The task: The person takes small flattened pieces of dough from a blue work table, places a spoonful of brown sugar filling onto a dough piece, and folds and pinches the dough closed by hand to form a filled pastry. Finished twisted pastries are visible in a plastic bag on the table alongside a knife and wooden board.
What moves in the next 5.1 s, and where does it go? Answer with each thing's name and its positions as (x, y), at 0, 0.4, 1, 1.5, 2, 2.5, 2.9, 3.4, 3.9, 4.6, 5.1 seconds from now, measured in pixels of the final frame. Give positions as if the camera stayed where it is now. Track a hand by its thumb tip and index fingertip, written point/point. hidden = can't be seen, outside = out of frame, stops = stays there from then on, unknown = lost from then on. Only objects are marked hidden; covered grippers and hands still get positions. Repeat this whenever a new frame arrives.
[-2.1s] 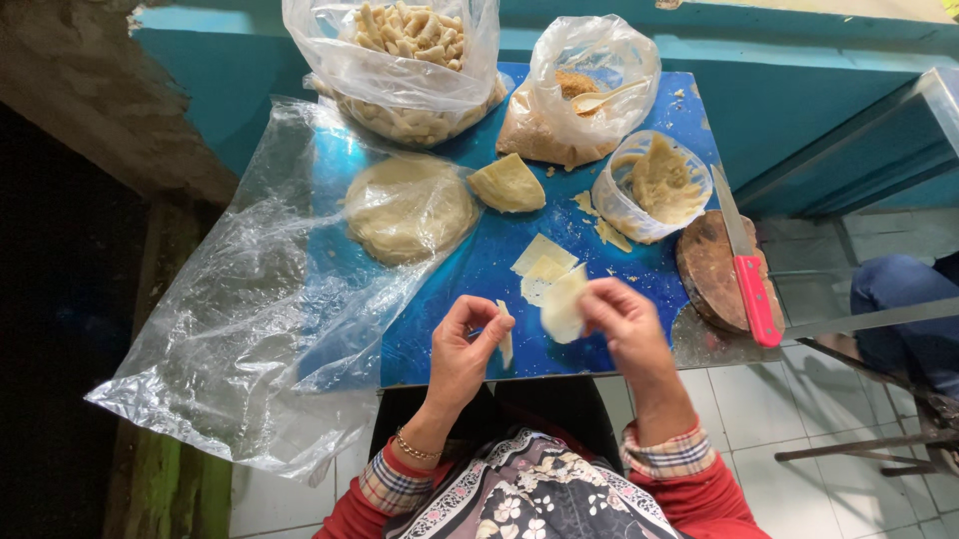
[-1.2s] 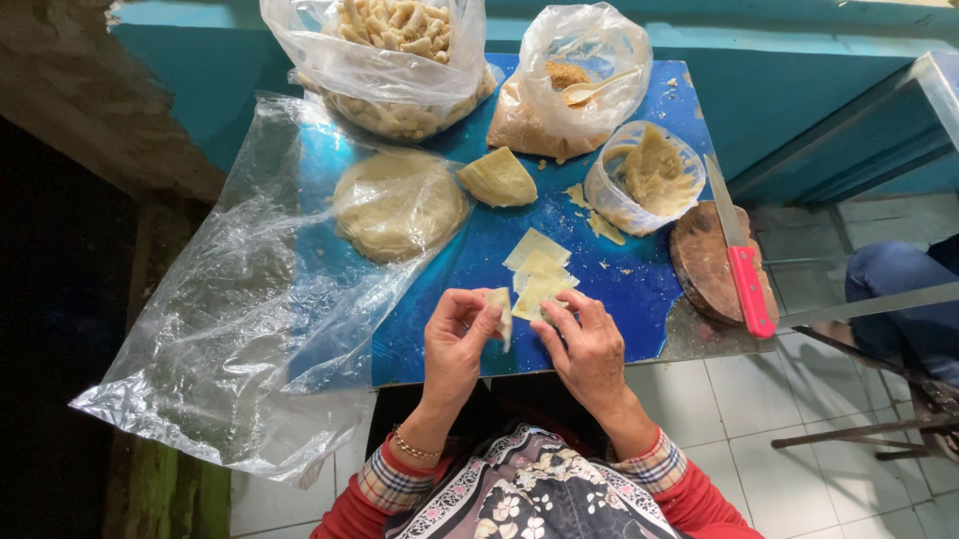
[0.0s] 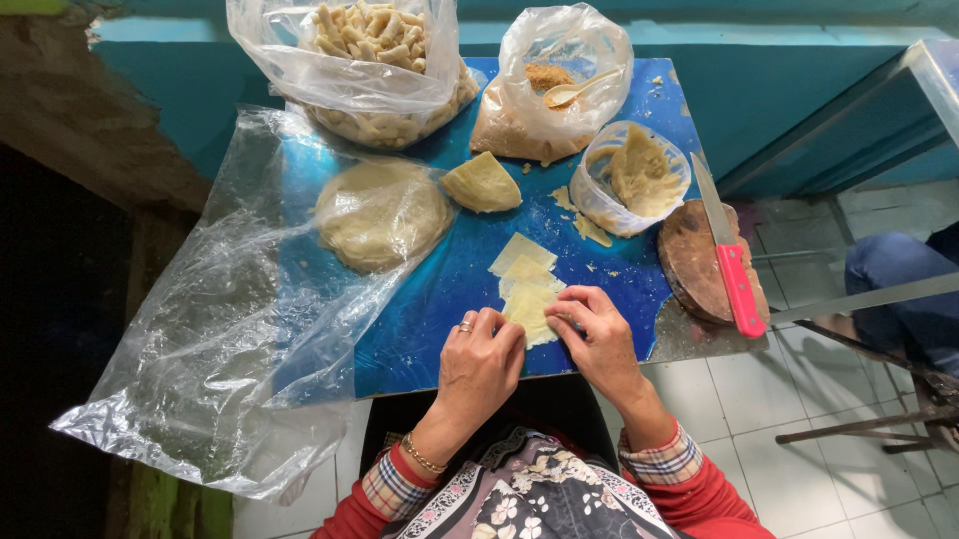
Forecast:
clear plastic tub of paste: (631, 178) (631, 178) (631, 178) (631, 178) (631, 178) (631, 178) (631, 178) (631, 178) (637, 173) (623, 196) (631, 159)
left hand: (520, 338)/(514, 339) (514, 333)/(509, 330) (516, 335)/(514, 334) (515, 329)/(510, 332) (514, 327)/(517, 317) (513, 331)/(516, 316) (521, 302)/(517, 282) (511, 285)/(511, 258) (509, 285)/(512, 260) (510, 300)/(512, 252) (511, 307)/(513, 271)
right hand: (552, 321)/(551, 308) (552, 320)/(557, 309) (648, 245)/(658, 204) (633, 235)/(640, 212) (567, 315)/(529, 290) (567, 258)/(507, 253) (561, 247)/(505, 239) (569, 238)/(511, 225) (586, 218)/(575, 183) (599, 283)/(608, 251) (580, 90)/(583, 78)

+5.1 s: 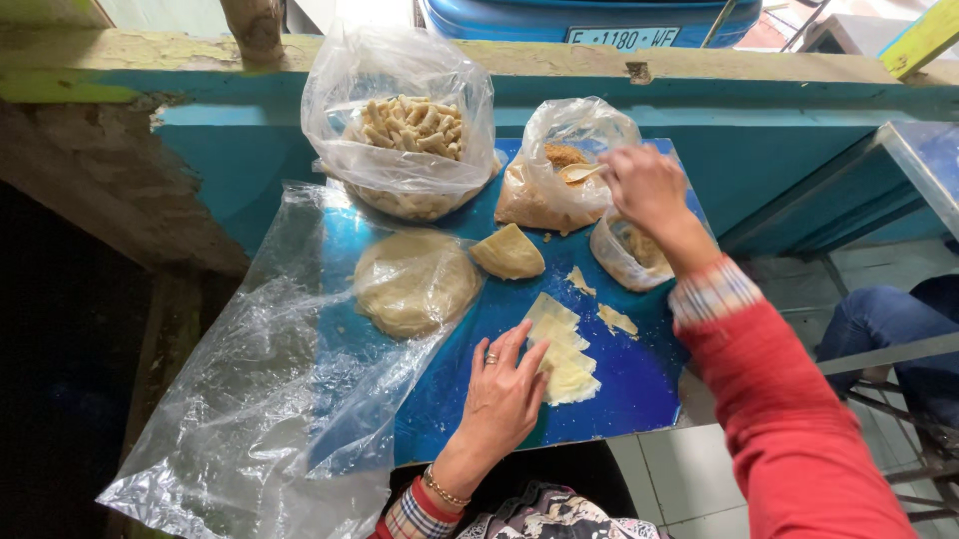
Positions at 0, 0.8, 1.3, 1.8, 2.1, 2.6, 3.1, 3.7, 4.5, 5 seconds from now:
small white plastic spoon: (589, 171) (603, 164) (591, 324) (582, 368) (584, 369) (618, 292) (600, 240) (580, 182) stops
left hand: (543, 379)/(544, 343) (544, 384)/(547, 360) (538, 382)/(542, 361) (563, 406)/(569, 375) (566, 409)/(576, 379) (531, 398)/(532, 382) (540, 399)/(527, 393) (548, 397)/(538, 395) stops
right hand: (599, 176)/(600, 165) (612, 163)/(606, 159) (603, 316)/(600, 309) (597, 374)/(591, 361) (603, 373)/(594, 361) (632, 291)/(629, 283) (569, 177)/(568, 156) (595, 395)/(603, 391) (590, 398)/(596, 385) (589, 399)/(593, 387)

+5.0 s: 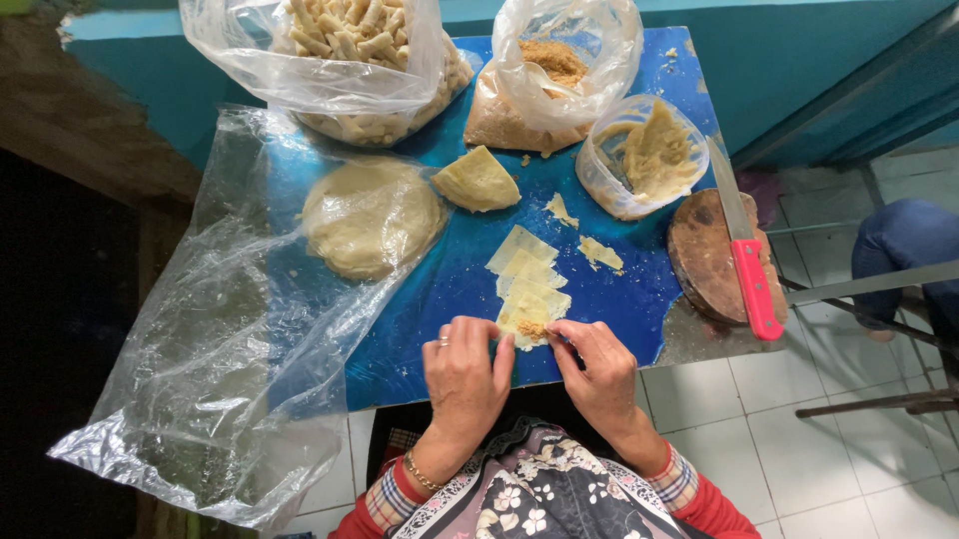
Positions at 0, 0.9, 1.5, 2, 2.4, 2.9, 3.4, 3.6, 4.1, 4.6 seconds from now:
thin square dough wrapper: (532, 325) (537, 326) (537, 325) (536, 319) (530, 314) (527, 312) (529, 307) (530, 304) (521, 297) (516, 290)
left hand: (510, 340)/(494, 337) (530, 335)/(518, 337) (537, 348)/(531, 342) (534, 341)/(529, 332) (524, 321)/(519, 319) (521, 327)/(522, 320) (522, 318)/(519, 315) (521, 314)/(517, 316) (511, 311)/(514, 304) (522, 315)/(509, 289)
right hand: (554, 337)/(556, 324) (552, 337)/(553, 323) (550, 346)/(542, 328) (546, 334)/(547, 327) (546, 326)/(539, 317) (533, 320)/(537, 311) (539, 316)/(538, 308) (536, 316)/(537, 304) (547, 309)/(528, 291) (527, 307)/(523, 282)

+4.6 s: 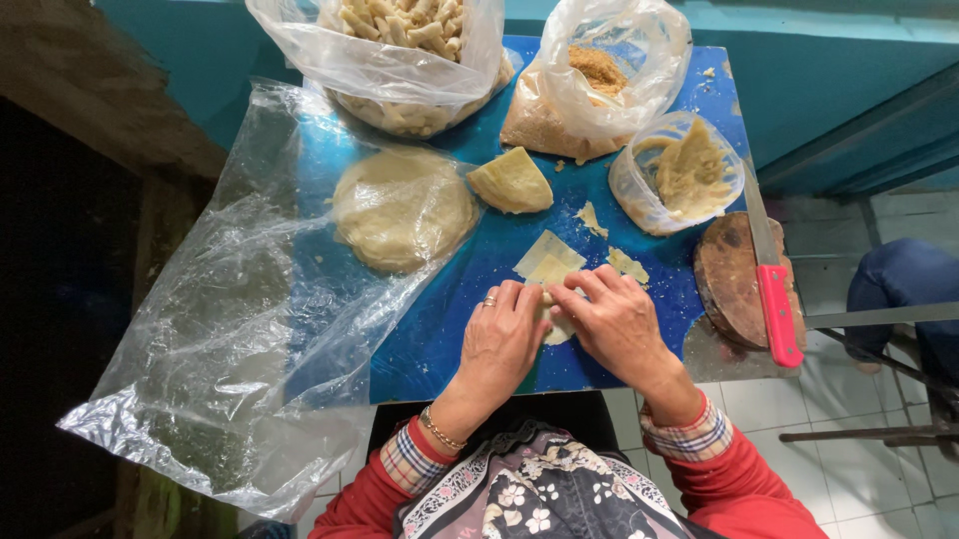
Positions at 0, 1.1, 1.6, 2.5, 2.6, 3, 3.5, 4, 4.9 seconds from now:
small white plastic spoon: (592, 90) hidden (599, 90) (650, 112) (628, 166) (594, 302) (591, 314) (660, 119) (613, 103)
thin square dough wrapper: (547, 296) outside hidden hidden hidden hidden hidden hidden hidden
left hand: (548, 322)/(539, 295) (519, 320)/(530, 307) (524, 319)/(531, 309) (536, 316)/(540, 302) (529, 311)/(533, 296) (560, 337)/(570, 306) (530, 325)/(539, 310) (524, 334)/(513, 321) (543, 333)/(537, 323)
right hand: (554, 314)/(553, 289) outside (595, 100)/(601, 94) (684, 117)/(676, 118) (669, 164)/(666, 163) (620, 301)/(620, 293) (633, 331)/(613, 311) (691, 143)/(691, 140) (573, 327)/(586, 312)

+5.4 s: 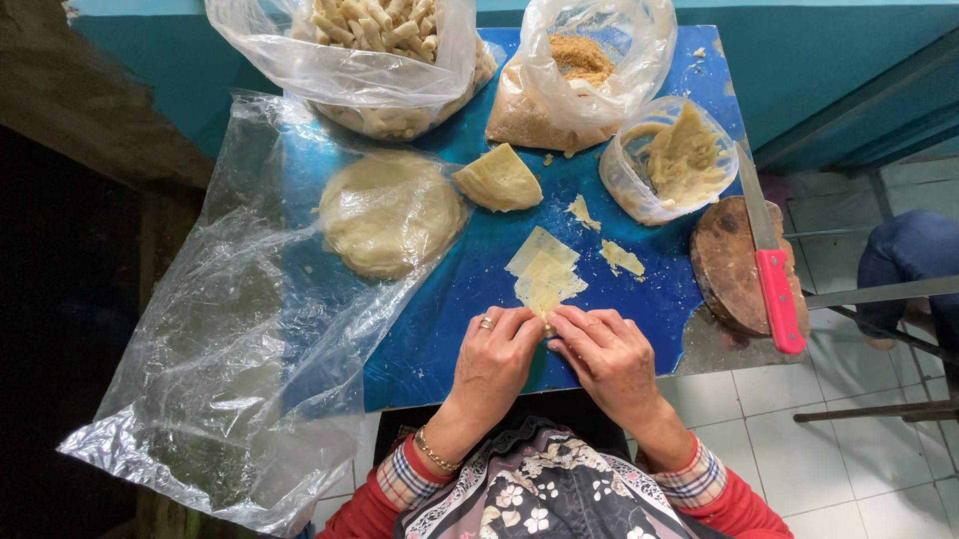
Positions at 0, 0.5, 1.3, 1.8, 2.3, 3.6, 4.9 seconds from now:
small white plastic spoon: (593, 94) (593, 94) (593, 94) (593, 94) (593, 94) hidden (617, 57)
thin square dough wrapper: (545, 317) (548, 328) (544, 335) (544, 333) (545, 338) hidden hidden
left hand: (536, 337)/(540, 323) (532, 344)/(540, 339) (533, 349)/(533, 349) (538, 351)/(538, 347) (541, 355)/(538, 333) (545, 343)/(542, 305) (545, 339)/(540, 306)
right hand: (555, 343)/(556, 316) (555, 346)/(558, 338) (549, 345)/(560, 338) (551, 343)/(555, 338) (555, 346)/(555, 335) outside (633, 45)/(620, 47)

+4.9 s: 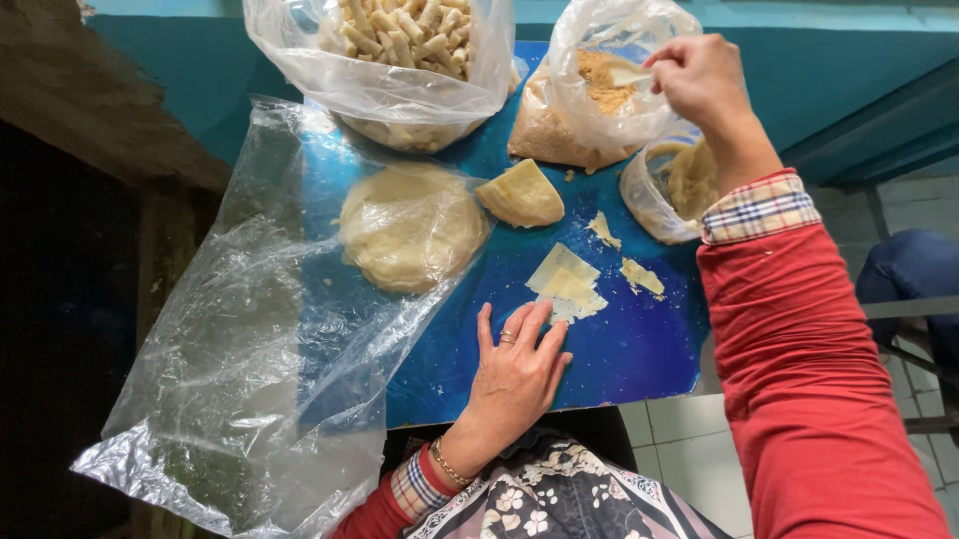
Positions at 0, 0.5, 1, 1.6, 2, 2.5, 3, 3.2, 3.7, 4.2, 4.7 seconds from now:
small white plastic spoon: (640, 75) (612, 244) (587, 297) (656, 80) (619, 97) stops
thin square dough wrapper: (572, 298) (572, 298) (572, 298) (572, 298) (572, 298) (572, 305) (566, 303) (564, 300) (563, 297) (570, 327) (572, 339)
left hand: (566, 358)/(563, 325) (556, 347)/(551, 311) (568, 339)/(568, 303) (543, 329)/(535, 303) (547, 324)/(541, 308) (553, 326)/(561, 306) (555, 322)/(554, 306) (550, 324)/(555, 311) (557, 295)/(551, 298) (567, 346)/(563, 345) (562, 340)/(559, 337)
right hand: (657, 64)/(643, 65) (637, 241)/(635, 234) (624, 309)/(610, 294) (686, 83)/(687, 82) (607, 257)/(619, 252) (589, 315)/(596, 302) (569, 328)/(572, 306) (572, 319)/(569, 305) (574, 308)/(577, 299) (579, 341)/(583, 336) (581, 360)/(580, 349)

